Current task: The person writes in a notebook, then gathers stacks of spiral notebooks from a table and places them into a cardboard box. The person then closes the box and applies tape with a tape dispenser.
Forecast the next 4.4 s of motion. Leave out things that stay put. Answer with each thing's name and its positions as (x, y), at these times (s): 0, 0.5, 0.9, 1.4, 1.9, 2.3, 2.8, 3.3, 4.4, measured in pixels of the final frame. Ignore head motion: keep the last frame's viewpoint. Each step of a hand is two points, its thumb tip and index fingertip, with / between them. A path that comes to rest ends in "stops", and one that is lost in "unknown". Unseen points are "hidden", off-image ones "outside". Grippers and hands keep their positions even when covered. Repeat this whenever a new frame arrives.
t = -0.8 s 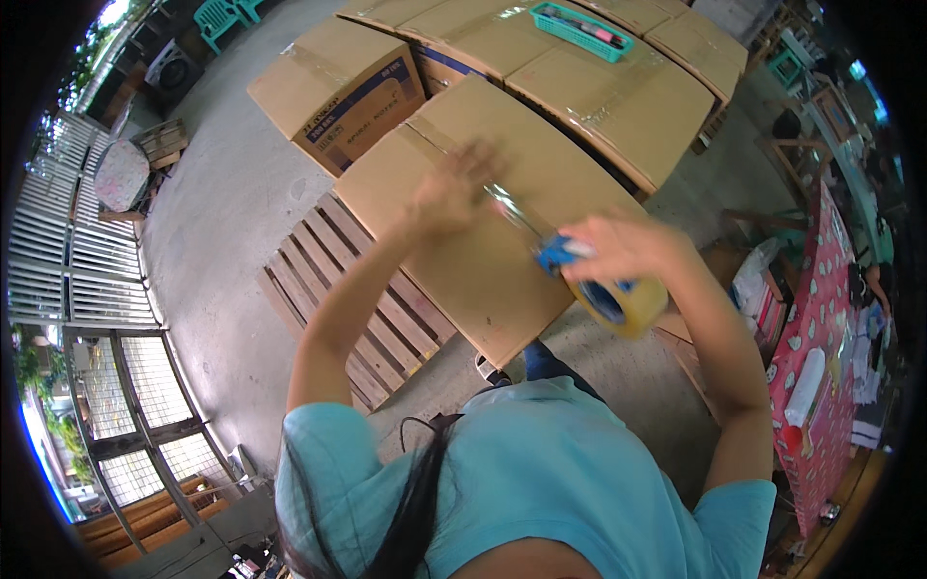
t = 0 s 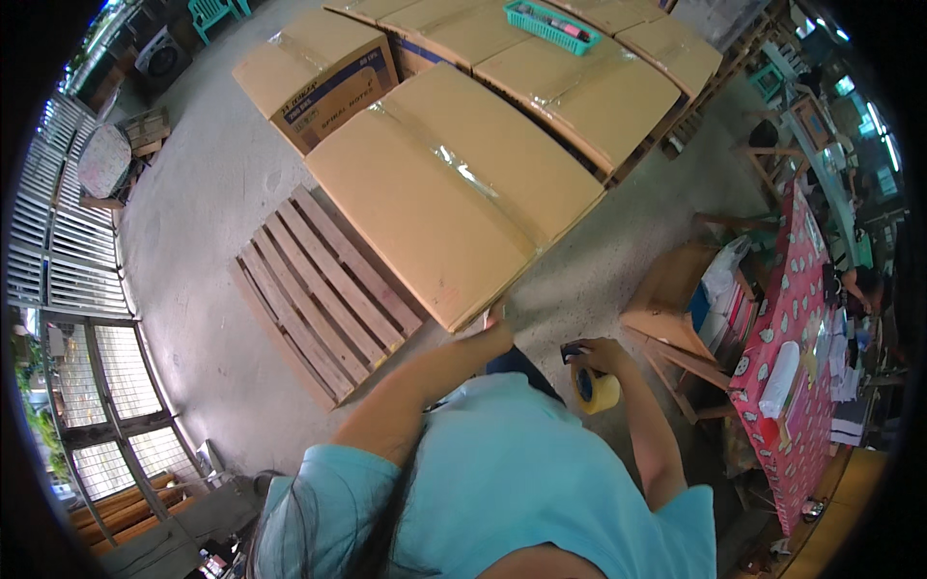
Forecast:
blue tape dispenser: (591, 381) (666, 130) (657, 93) (656, 95) (660, 98) (660, 98) (660, 98) (676, 95) (832, 288)
teal plastic basket of supplies: (552, 26) (552, 26) (552, 26) (552, 26) (552, 26) (552, 26) (552, 26) (552, 26) (761, 102)
left hand: (534, 334)/(521, 313) (378, 324)/(362, 311) (478, 150)/(458, 125) (410, 102)/(381, 93) (410, 320)/(405, 305) (435, 316)/(423, 305) (359, 279)/(364, 274) (576, 54)/(547, 20) (753, 100)/(745, 88)
right hand: (569, 365)/(579, 348) (663, 162)/(660, 126) (643, 105)/(643, 72) (650, 112)/(649, 71) (409, 78)/(405, 49) (399, 116)/(400, 96) (429, 81)/(421, 57) (660, 127)/(673, 112) (797, 226)/(802, 222)

